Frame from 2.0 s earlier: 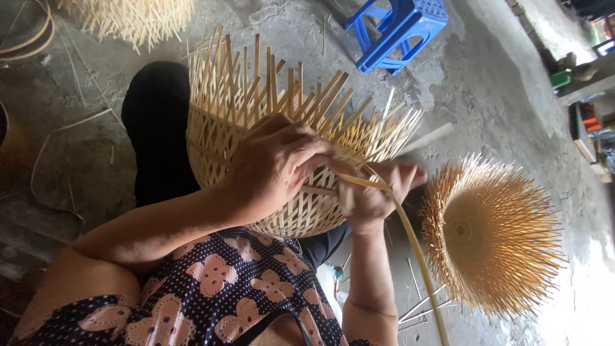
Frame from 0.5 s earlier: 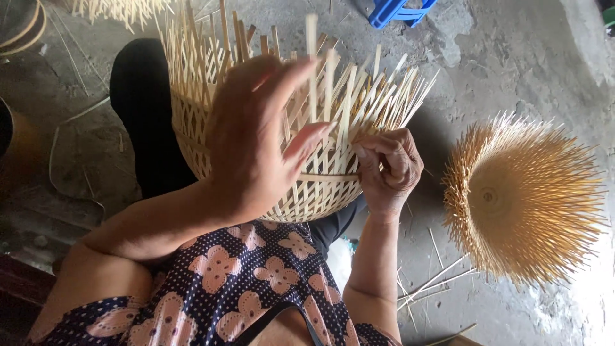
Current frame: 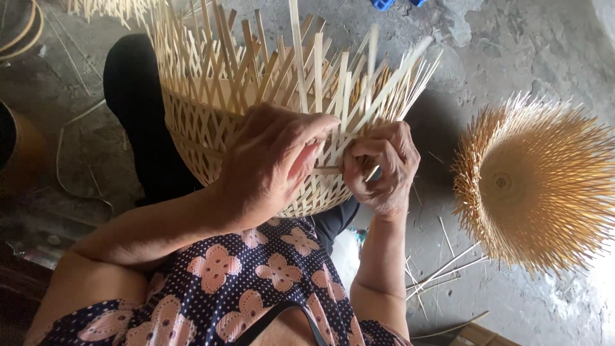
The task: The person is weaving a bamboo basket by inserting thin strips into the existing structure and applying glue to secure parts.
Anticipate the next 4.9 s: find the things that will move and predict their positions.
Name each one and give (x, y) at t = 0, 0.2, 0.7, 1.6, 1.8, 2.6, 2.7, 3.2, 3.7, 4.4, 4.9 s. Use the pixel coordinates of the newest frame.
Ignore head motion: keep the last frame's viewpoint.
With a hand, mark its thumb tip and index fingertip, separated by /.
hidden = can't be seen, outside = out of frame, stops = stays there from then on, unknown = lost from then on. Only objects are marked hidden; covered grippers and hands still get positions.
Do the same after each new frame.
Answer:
left hand: (323, 148)/(330, 122) (322, 153)/(332, 133) (324, 151)/(336, 123) (296, 149)/(302, 109) (287, 117)/(287, 100) (302, 119)/(288, 120) (312, 108)/(304, 115) (327, 130)/(315, 115) (344, 126)/(332, 115) (350, 121)/(354, 91) (329, 182)/(333, 128)
right hand: (346, 151)/(357, 148) (345, 152)/(357, 153) (353, 152)/(361, 146) (346, 151)/(367, 141) (359, 142)/(364, 142) (355, 143)/(361, 141) stops

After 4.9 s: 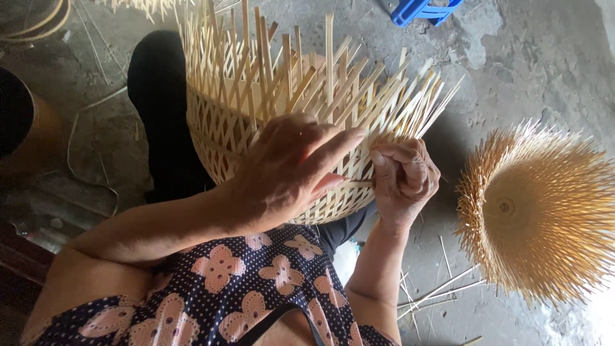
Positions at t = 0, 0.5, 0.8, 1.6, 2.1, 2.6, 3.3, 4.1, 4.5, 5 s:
long thin bamboo strip: (373, 149) (406, 157) (414, 156) (425, 177) (431, 211) (420, 212) (425, 210) (478, 214) (385, 143) (380, 140)
left hand: (345, 185)/(358, 131) (325, 156)/(323, 118) (191, 89)/(178, 40) (313, 152)/(314, 139) (322, 158)/(319, 143) (326, 159)/(317, 147) (330, 160)/(320, 150) (322, 149)/(320, 140) (331, 135)/(316, 131) (346, 130)/(329, 119)
right hand: (370, 149)/(378, 150) (396, 183)/(402, 182) (417, 162)/(415, 142) (409, 165)/(432, 157) (359, 137)/(370, 123) (345, 143)/(356, 130) (336, 141)/(352, 126) (347, 151)/(365, 140) (382, 148)/(387, 151) (374, 142)/(384, 143)

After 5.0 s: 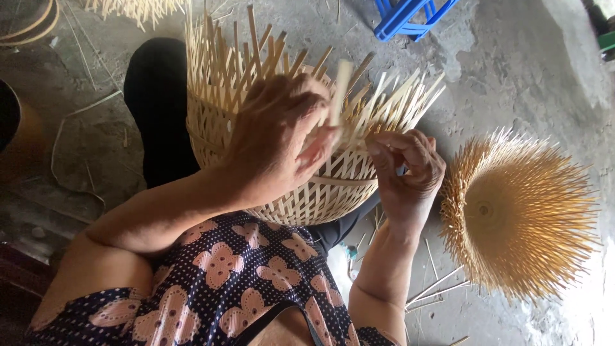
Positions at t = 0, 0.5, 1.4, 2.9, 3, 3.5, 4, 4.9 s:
long thin bamboo strip: (367, 142) (363, 143) (393, 145) (357, 144) (356, 148) (358, 153) stops
left hand: (338, 131)/(323, 120) (346, 128)/(337, 111) (340, 118)/(329, 107) (351, 118)/(342, 103) (336, 111)/(330, 70) (330, 179)/(328, 132) (327, 167)/(316, 130) (324, 127)/(318, 118)
right hand: (363, 143)/(373, 143) (358, 144)/(370, 140) (341, 192)/(361, 160) (356, 148)/(360, 148) (355, 151)/(360, 152) stops

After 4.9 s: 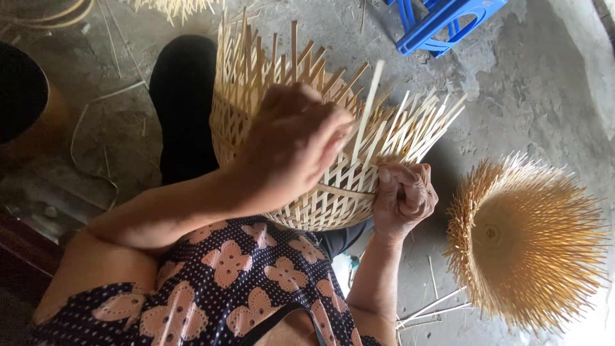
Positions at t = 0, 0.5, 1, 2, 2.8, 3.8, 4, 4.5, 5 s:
open-lattice bamboo basket: (317, 139) (315, 137) (311, 138) (328, 137) (331, 139) (319, 137) stops
long thin bamboo strip: (379, 166) (378, 164) (374, 163) (459, 224) (427, 255) (484, 178) (470, 166) (391, 164) (389, 159)
left hand: (348, 136)/(345, 127) (360, 136)/(361, 123) (364, 155)/(378, 118) (367, 170)/(362, 161) (362, 172)/(365, 167) (363, 153)/(363, 149) (367, 156)/(365, 148) (384, 156)/(375, 147) (386, 153)/(379, 144)
right hand: (379, 164)/(385, 166) (376, 163)/(384, 164) (375, 164)/(383, 168) (381, 154)/(397, 141) (382, 162)/(389, 154) (385, 165)/(404, 163) (405, 156)/(406, 155) (393, 162)/(397, 162) (390, 159)/(396, 161)

